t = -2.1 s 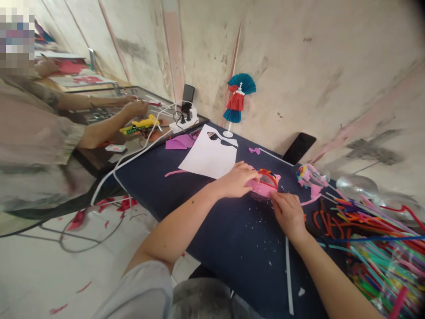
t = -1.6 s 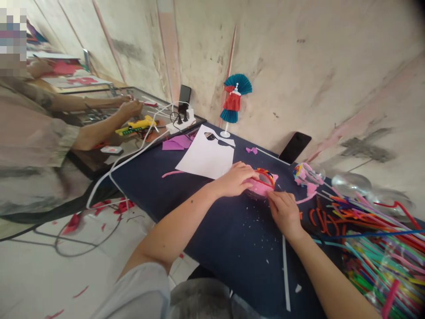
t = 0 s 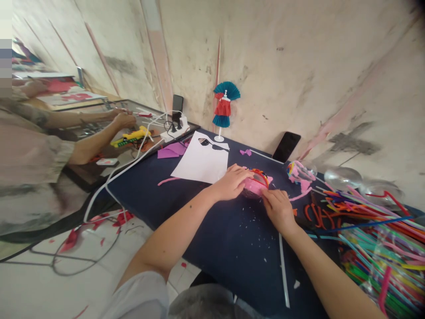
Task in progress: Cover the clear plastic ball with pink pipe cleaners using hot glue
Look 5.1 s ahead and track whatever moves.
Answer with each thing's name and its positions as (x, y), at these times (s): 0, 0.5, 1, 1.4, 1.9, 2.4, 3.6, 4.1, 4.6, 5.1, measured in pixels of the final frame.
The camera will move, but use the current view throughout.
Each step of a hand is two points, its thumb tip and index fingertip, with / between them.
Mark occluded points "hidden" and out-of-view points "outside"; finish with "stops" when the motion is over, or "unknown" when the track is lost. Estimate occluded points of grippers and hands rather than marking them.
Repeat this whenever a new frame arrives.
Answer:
left hand: (244, 184)/(256, 180) (247, 182)/(253, 182) (248, 186)/(253, 182) (247, 181)/(253, 183) (247, 185)/(254, 182) (247, 182)/(253, 183) (250, 188)/(251, 182) (249, 187)/(249, 180) (241, 170)/(237, 171) (250, 188)/(241, 169)

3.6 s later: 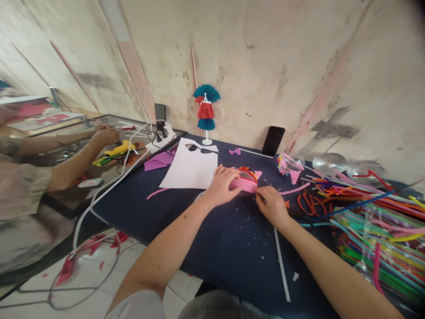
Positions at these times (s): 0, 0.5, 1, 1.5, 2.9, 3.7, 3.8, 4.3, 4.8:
long pink pipe cleaner: (287, 192) (287, 191) (286, 190) (286, 190) (282, 180) (277, 181) (277, 181) (283, 181) (287, 181)
left hand: (241, 187)/(240, 181) (239, 187)/(238, 179) (229, 170)/(225, 172) (240, 187)/(230, 169) (233, 174)/(236, 178) (235, 177)/(236, 176) (237, 178)/(237, 176) (242, 185)/(247, 183) (243, 184)/(246, 184)

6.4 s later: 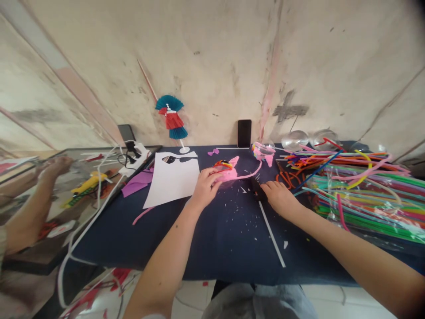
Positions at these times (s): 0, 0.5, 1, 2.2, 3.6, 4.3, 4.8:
black hot glue gun with long glue stick: (259, 190) (278, 200) (264, 197) (256, 179) (248, 177) (244, 195) (242, 194)
long pink pipe cleaner: (251, 175) (251, 175) (251, 175) (251, 175) (249, 143) (236, 138) (233, 134)
right hand: (271, 194)/(262, 189) (285, 203)/(275, 194) (259, 203)/(261, 202) (250, 186)/(247, 187) (237, 185)/(235, 181) (246, 197)/(245, 197) (245, 195)/(245, 197)

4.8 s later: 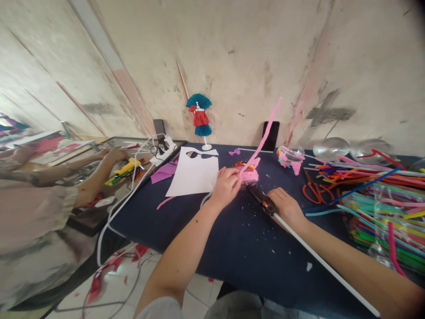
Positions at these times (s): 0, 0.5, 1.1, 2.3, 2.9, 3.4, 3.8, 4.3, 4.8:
black hot glue gun with long glue stick: (263, 200) (263, 200) (266, 199) (265, 201) (283, 180) (273, 190) hidden hidden hidden
long pink pipe cleaner: (265, 136) (265, 136) (260, 135) (259, 133) (265, 136) (279, 145) (300, 191) (294, 199) (287, 189)
right hand: (265, 201)/(265, 204) (267, 200)/(267, 206) (269, 200)/(270, 207) (269, 201)/(269, 207) (284, 188)/(285, 185) (272, 189)/(263, 186) (260, 182)/(259, 187) (258, 181)/(259, 186) (256, 180)/(256, 185)

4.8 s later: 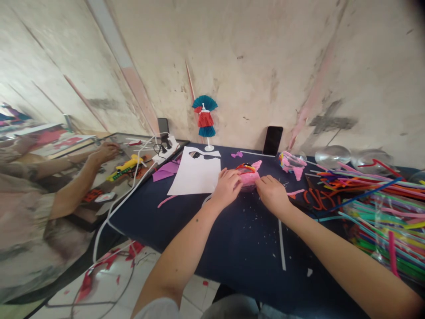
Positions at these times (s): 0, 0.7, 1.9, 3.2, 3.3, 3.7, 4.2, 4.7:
long pink pipe cleaner: (292, 193) (291, 191) (290, 190) (286, 186) stops
left hand: (241, 182)/(242, 183) (239, 183)/(242, 178) (240, 179)/(244, 179) (242, 180)/(240, 176) (241, 179)/(240, 175) (228, 173)/(232, 170) (233, 181)/(236, 181) (233, 179)/(236, 182)
right hand: (259, 184)/(258, 188) (257, 182)/(258, 188) (257, 182)/(255, 185) (254, 181)/(252, 183) stops

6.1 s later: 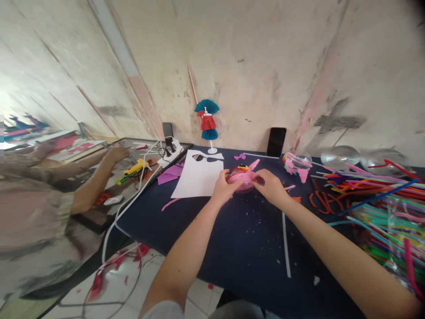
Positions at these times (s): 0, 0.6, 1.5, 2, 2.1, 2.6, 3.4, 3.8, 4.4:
long pink pipe cleaner: (288, 188) (287, 188) (286, 180) (283, 177) (276, 174) hidden hidden hidden hidden
left hand: (242, 181)/(230, 171) (238, 181)/(228, 170) (241, 184)/(227, 164) (234, 177)/(224, 163) (232, 176)/(223, 163) (230, 175)/(224, 164) (224, 174)/(232, 161) unknown
right hand: (254, 182)/(253, 183) (253, 183)/(253, 184) (247, 183)/(250, 188) (252, 182)/(250, 184) (253, 181)/(250, 184) (252, 180)/(253, 182) (247, 180)/(256, 182) (251, 181)/(258, 180) (255, 193)/(265, 187)

